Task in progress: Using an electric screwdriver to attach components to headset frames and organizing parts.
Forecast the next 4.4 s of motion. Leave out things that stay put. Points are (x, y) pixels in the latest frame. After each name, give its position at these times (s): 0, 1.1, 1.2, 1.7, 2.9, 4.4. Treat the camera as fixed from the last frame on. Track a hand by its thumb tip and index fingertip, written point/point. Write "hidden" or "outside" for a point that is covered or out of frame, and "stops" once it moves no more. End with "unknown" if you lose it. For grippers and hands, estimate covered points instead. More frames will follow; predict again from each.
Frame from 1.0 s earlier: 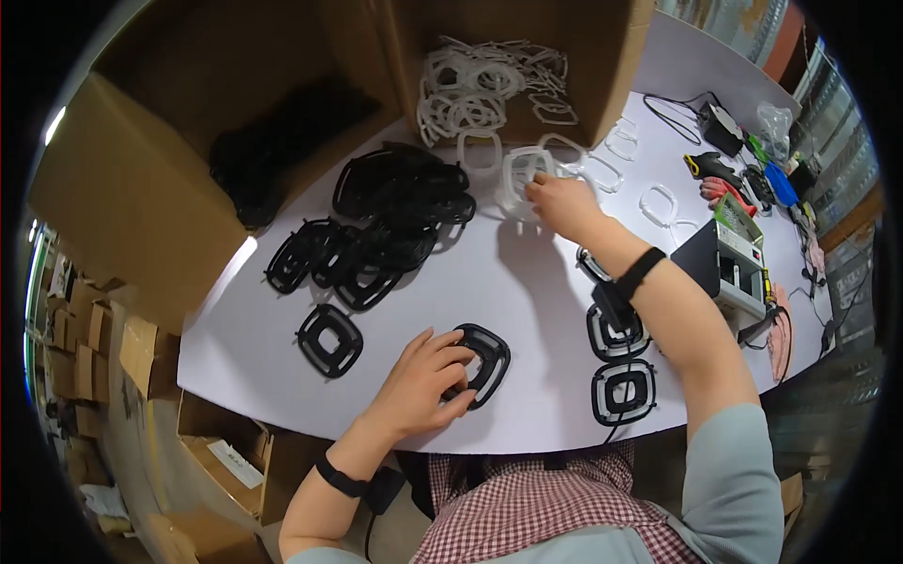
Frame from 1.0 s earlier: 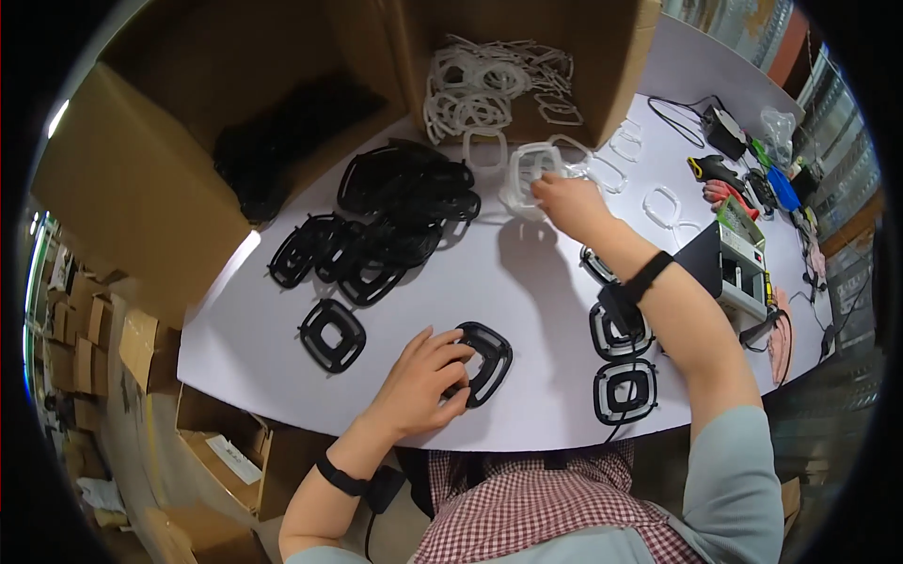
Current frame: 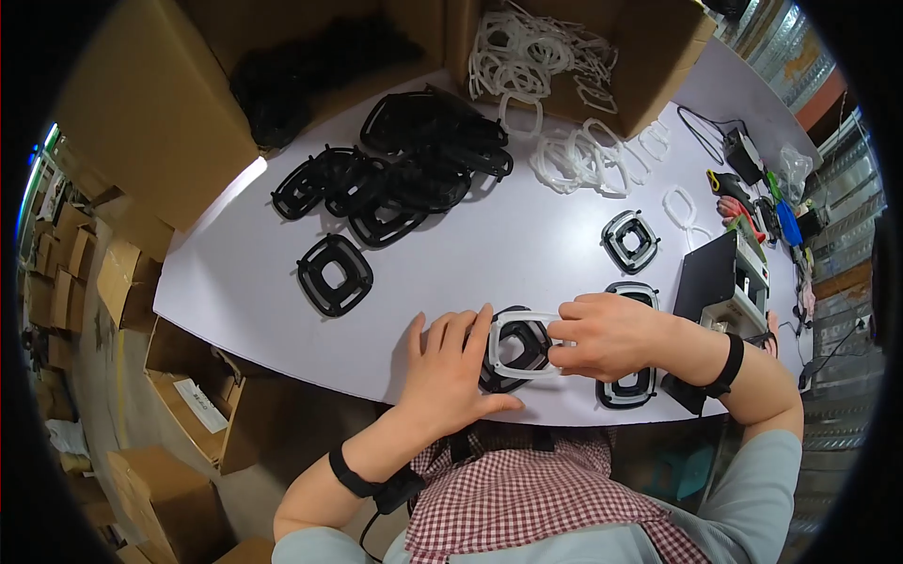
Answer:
black plastic headset frame: (514, 348) (493, 359) (498, 327) (575, 286) stops
white plastic square ring: (525, 345) (494, 357) (499, 326) (575, 285) stops
black plastic headset frame: (334, 275) (334, 275) (334, 275) (334, 275) (448, 345) (502, 335)
white plastic square ring: hidden hidden hidden (625, 170) (452, 340) (502, 333)
left hand: (505, 397)/(484, 310) (479, 385)/(478, 329) (489, 355)/(482, 303) (437, 300)/(415, 255) (454, 391)/(416, 314) (389, 240)/(372, 220)
right hand: (569, 371)/(569, 359) (530, 369)/(516, 349) (548, 303)/(535, 279) (614, 191)/(616, 189) (468, 321)/(465, 303) (605, 165)/(609, 163)

